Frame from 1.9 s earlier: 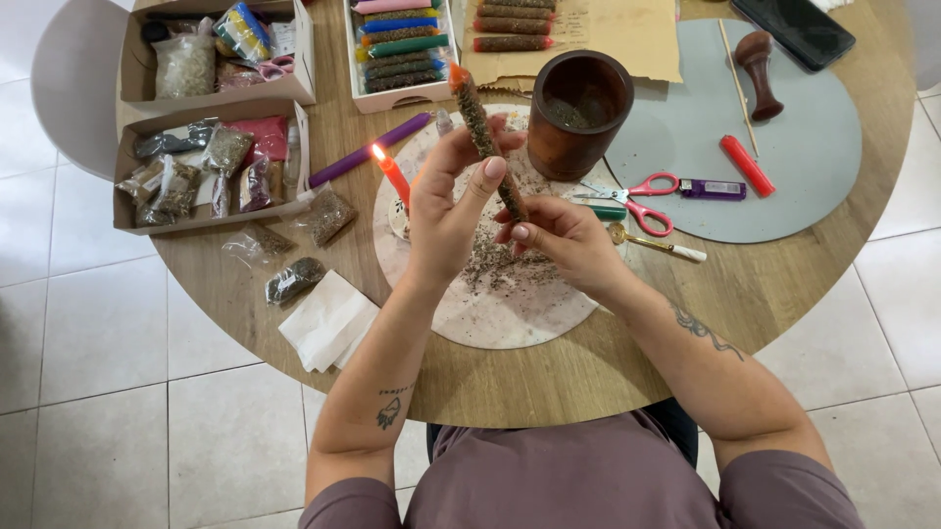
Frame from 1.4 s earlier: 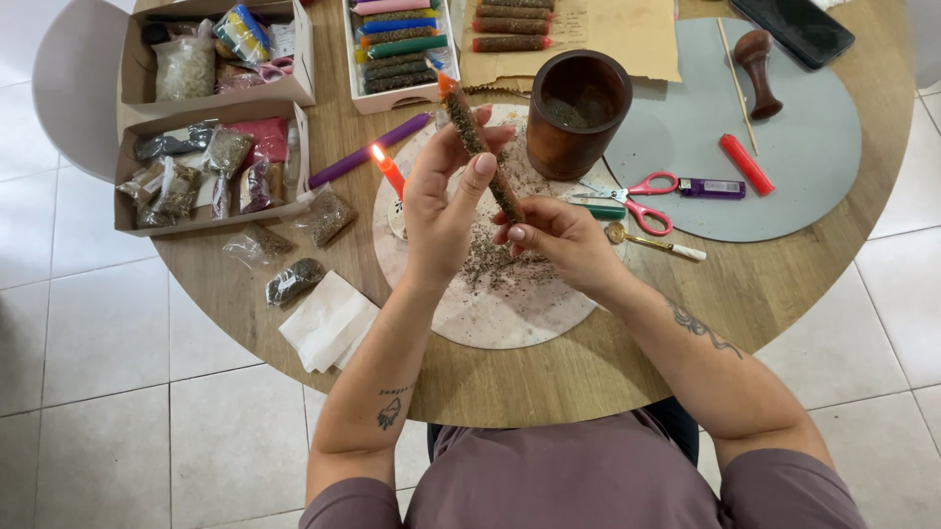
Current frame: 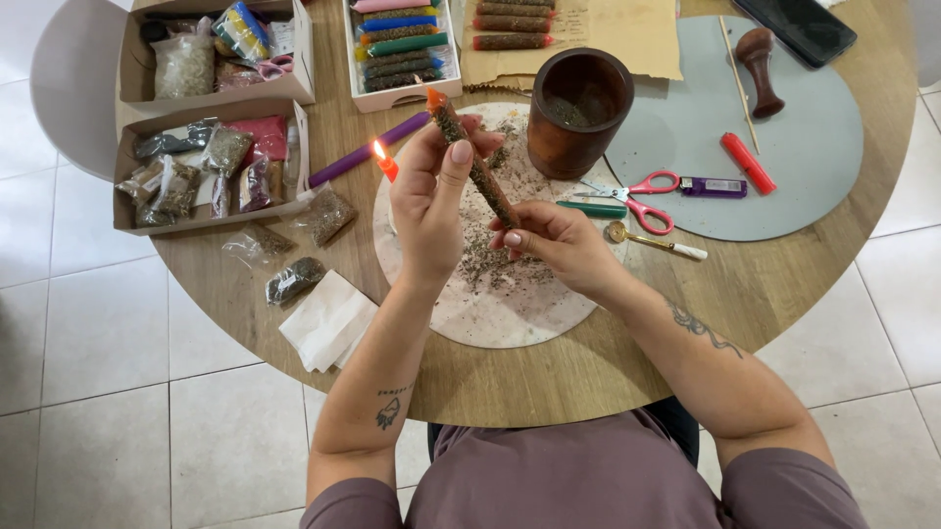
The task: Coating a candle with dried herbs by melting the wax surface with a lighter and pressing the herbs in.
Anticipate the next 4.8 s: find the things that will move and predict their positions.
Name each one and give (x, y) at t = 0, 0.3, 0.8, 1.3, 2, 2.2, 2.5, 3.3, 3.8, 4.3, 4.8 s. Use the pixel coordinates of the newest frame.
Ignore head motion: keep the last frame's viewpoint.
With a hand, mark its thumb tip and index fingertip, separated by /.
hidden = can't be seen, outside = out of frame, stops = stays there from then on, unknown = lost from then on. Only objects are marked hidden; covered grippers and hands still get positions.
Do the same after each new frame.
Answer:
herb-coated orange candle: (475, 160) (473, 164) (467, 167) (467, 170) (465, 171) (463, 173) (461, 174) (462, 174) (462, 183) (469, 184) (472, 174)
left hand: (461, 144)/(473, 118) (459, 143)/(471, 117) (447, 144)/(459, 112) (438, 144)/(453, 112) (442, 143)/(449, 113) (433, 144)/(446, 110) (418, 142)/(443, 117) (402, 143)/(442, 112) (413, 146)/(446, 125) (423, 149)/(464, 140) (418, 146)/(477, 128)
right hand: (504, 236)/(493, 218) (503, 238)/(492, 219) (501, 242)/(490, 223) (500, 244)/(489, 226) (498, 245)/(487, 227) (498, 244)/(487, 228) (498, 245)/(487, 229) (502, 246)/(483, 240) (500, 252)/(475, 259) (504, 248)/(485, 236) (503, 251)/(484, 243)

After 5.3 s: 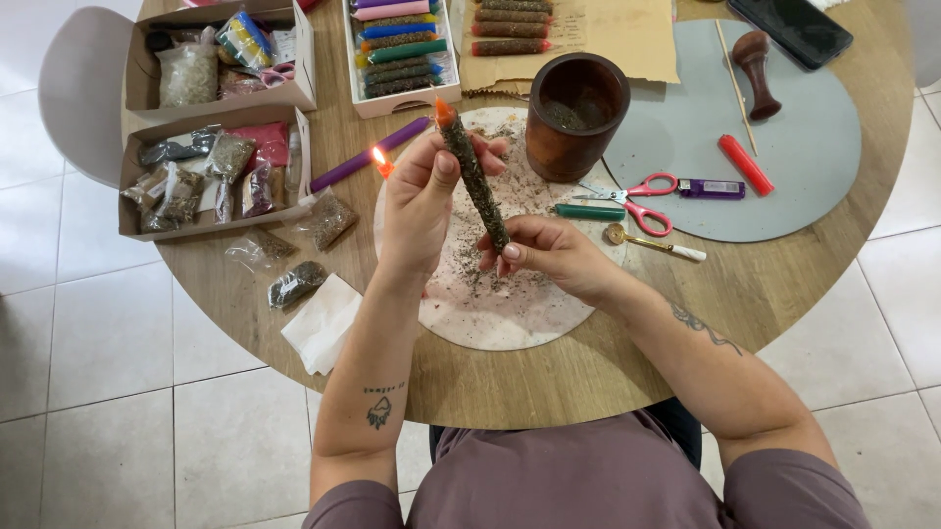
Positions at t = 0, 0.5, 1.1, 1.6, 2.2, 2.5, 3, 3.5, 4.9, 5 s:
herb-coated orange candle: (473, 175) (479, 164) (483, 156) (497, 145) (491, 150) (491, 151) (486, 154) (490, 150) (500, 139) (499, 143)
left hand: (440, 152)/(478, 144) (469, 153)/(483, 124) (487, 158)/(498, 131) (502, 166)/(513, 140) (501, 164)/(510, 154) (501, 166)/(511, 159) (490, 162)/(507, 164) (503, 169)/(513, 157) (520, 173)/(527, 162) (517, 171)/(524, 161)
right hand: (501, 252)/(485, 246) (504, 240)/(493, 222) (506, 235)/(495, 217) (512, 225)/(502, 204) (508, 228)/(500, 204) (507, 228)/(500, 203) (507, 230)/(499, 206) (510, 227)/(502, 203) (518, 222)/(515, 196) (518, 224)/(514, 196)

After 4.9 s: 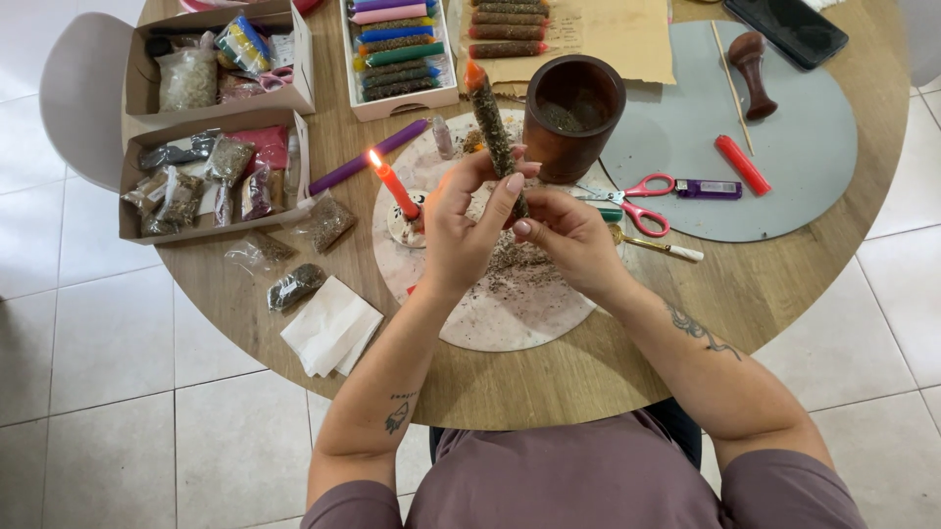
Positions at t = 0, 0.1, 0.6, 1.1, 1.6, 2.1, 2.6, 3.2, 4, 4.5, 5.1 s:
herb-coated orange candle: (497, 141) (496, 145) (499, 136) (503, 134) (498, 138) (491, 152) (490, 159) (489, 155) (481, 155) stops
left hand: (516, 174)/(523, 163) (514, 172)/(520, 162) (523, 177)/(524, 158) (531, 180)/(531, 159) (517, 174)/(517, 143) (499, 167)/(502, 142) (490, 165)/(499, 140) (488, 163)/(503, 146) (475, 160)/(499, 152) stops
right hand: (516, 223)/(512, 197) (515, 225)/(512, 198) (517, 222)/(511, 196) (518, 220)/(515, 194) (514, 224)/(516, 195) (502, 229)/(509, 200) (504, 227)/(517, 198) (499, 231)/(513, 202) (494, 242)/(503, 211) stops

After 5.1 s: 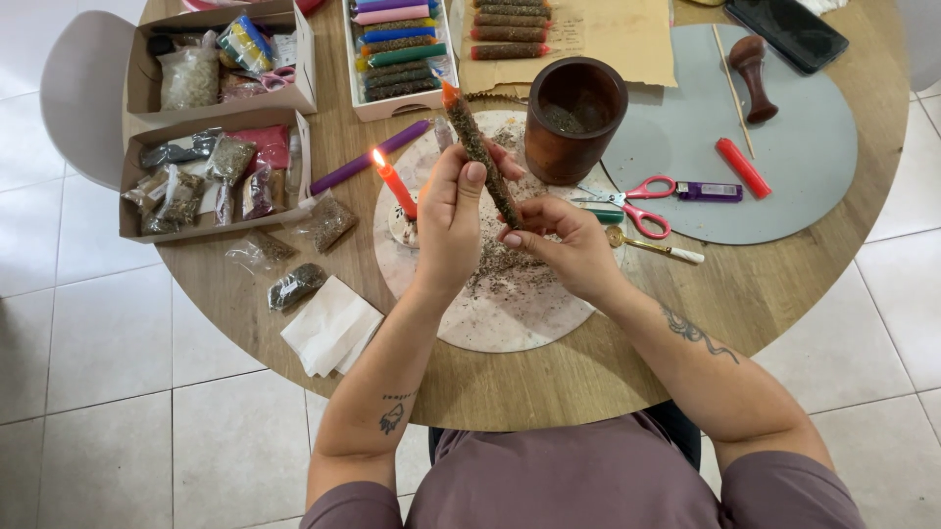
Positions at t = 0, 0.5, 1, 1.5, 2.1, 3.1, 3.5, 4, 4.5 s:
herb-coated orange candle: (481, 156) (487, 148) (491, 141) (503, 135) (508, 130) (514, 128) (510, 130) (514, 124) (530, 135)
left hand: (478, 159)/(506, 159) (488, 164)/(514, 159) (496, 164)/(518, 151) (513, 172)/(534, 151) (514, 176)/(534, 158) (534, 185)/(544, 152) (539, 183)/(544, 153) (523, 178)/(539, 153) (540, 186)/(557, 168)
right hand: (501, 241)/(504, 214) (505, 236)/(509, 205) (508, 233)/(515, 203) (508, 224)/(520, 197) (507, 222)/(522, 199) (511, 215)/(522, 189) (513, 217)/(524, 191) (516, 221)/(526, 190) (544, 202)/(534, 183)

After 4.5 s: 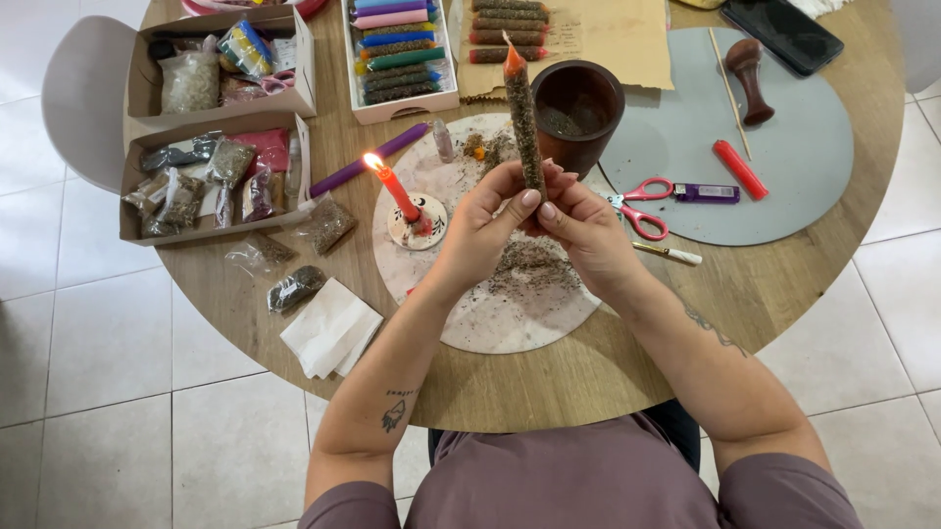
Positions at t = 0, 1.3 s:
herb-coated orange candle: (526, 137) (562, 160)
left hand: (536, 187)/(554, 169) (557, 209)/(571, 198)
right hand: (541, 203)/(531, 184) (574, 168)/(561, 149)

